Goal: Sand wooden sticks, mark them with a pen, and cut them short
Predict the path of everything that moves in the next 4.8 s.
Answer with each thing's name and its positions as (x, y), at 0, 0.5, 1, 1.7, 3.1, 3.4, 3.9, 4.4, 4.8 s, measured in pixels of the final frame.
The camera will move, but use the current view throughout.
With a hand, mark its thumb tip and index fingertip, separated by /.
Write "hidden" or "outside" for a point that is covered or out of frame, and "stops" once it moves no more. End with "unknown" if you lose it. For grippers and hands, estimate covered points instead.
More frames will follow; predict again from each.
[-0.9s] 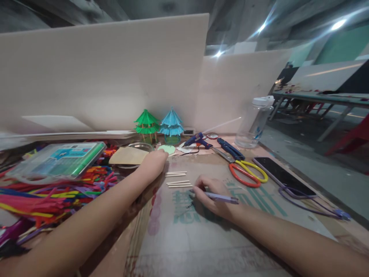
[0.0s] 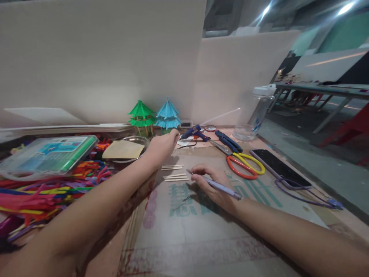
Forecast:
purple pen: (217, 185) (204, 192) (206, 190) (210, 186) (209, 184) (210, 189) (216, 184) (211, 188) (210, 189)
short wooden stick: (178, 136) (174, 142) (170, 148) (166, 149) hidden (159, 153) stops
short wooden stick: hidden hidden hidden hidden (177, 154) (177, 196) (185, 171) (181, 178) (180, 180)
left hand: (177, 143)/(174, 138) (172, 187)/(172, 190) (172, 156)/(171, 159) (163, 163)/(169, 166) (183, 137)/(182, 143) (187, 184)/(188, 171) (169, 160)/(178, 176) (175, 179)/(172, 181) (175, 181)/(172, 183)
right hand: (193, 175)/(190, 176) (184, 186)/(183, 183) (187, 180)/(185, 182) (192, 173)/(190, 178) (191, 172)/(189, 176) (189, 179)/(183, 169) (195, 171)/(197, 179) (190, 176)/(193, 185) (189, 178)/(192, 185)

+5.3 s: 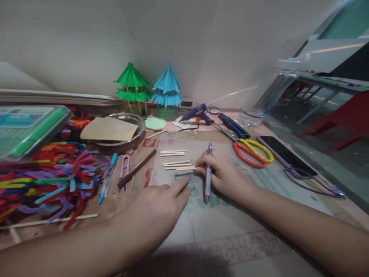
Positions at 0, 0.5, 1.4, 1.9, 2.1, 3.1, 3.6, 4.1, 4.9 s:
short wooden stick: (185, 168) (183, 174) stops
left hand: (169, 196)/(188, 191) (170, 205)/(190, 191) (176, 203)/(186, 192) (178, 205)/(188, 192) stops
right hand: (195, 168)/(197, 171) (193, 173)/(188, 175) (195, 173)/(189, 176) stops

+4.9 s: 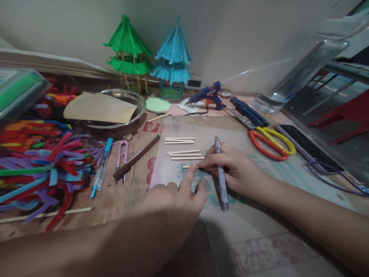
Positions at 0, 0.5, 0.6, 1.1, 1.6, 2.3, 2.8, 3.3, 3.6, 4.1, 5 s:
purple pen: (221, 173) (220, 173) (220, 172) (254, 176) (247, 171) stops
left hand: (186, 198)/(197, 184) (178, 198)/(195, 185) (178, 197)/(193, 185) (175, 196)/(195, 182) (173, 198)/(194, 183) (174, 198)/(195, 182) (174, 198)/(197, 182) (173, 198)/(195, 182) (171, 197)/(194, 182) (173, 199)/(194, 183) (174, 199)/(195, 182)
right hand: (206, 165)/(198, 170) (204, 166)/(198, 169) (204, 166)/(199, 168) (211, 165)/(218, 166) (209, 165)/(219, 169) stops

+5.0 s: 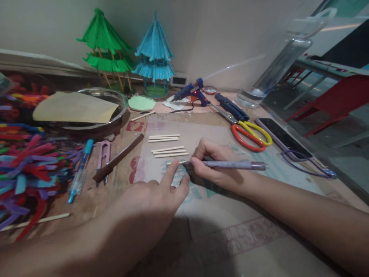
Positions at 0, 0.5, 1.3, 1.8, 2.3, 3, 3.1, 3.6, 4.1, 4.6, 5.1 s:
purple pen: (225, 165) (224, 165) (225, 164) (228, 161) (230, 169) (230, 160) (222, 163) (214, 168) (212, 174) (211, 175) (210, 176)
short wooden stick: (143, 115) (143, 115) (143, 115) (143, 115) (142, 112) (160, 137) (163, 141) (178, 161) (177, 163) (175, 164) (173, 165)
short wooden stick: (178, 163) (178, 163) (178, 163) (176, 162) (164, 136) stops
left hand: (158, 197)/(180, 179) (155, 197)/(183, 177) (154, 197)/(184, 177) (155, 164)/(159, 168) (141, 128)/(138, 134) (155, 135)/(152, 138) (162, 153)/(159, 155) (167, 185)/(167, 184) (155, 200)/(182, 179) (162, 201)/(178, 184) (168, 200)/(179, 182)
right hand: (191, 161)/(201, 164) (191, 161)/(201, 164) (190, 160)/(201, 163) (193, 158)/(202, 162) (195, 161)/(205, 168) (202, 142)/(191, 138) (194, 148)/(188, 143) (187, 155)/(186, 158) (187, 161)/(184, 165) (186, 162)/(178, 166) (186, 161)/(177, 166)

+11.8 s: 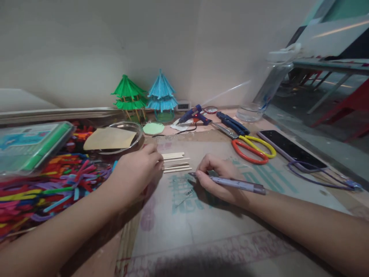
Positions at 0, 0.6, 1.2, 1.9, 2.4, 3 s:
purple pen: (229, 183) (228, 178) (241, 167) (186, 206) (188, 199) (193, 182)
short wooden stick: (168, 161) (174, 151) (183, 162) (121, 132) (115, 118) (149, 125)
left hand: (160, 165)/(159, 168) (164, 153)/(162, 156) (167, 167)/(168, 171) (113, 142)/(115, 154) (105, 137)/(119, 146) (142, 148)/(150, 157)
right hand: (196, 173)/(204, 178) (195, 168)/(195, 171) (207, 149)/(198, 147) (181, 181)/(157, 186) unknown

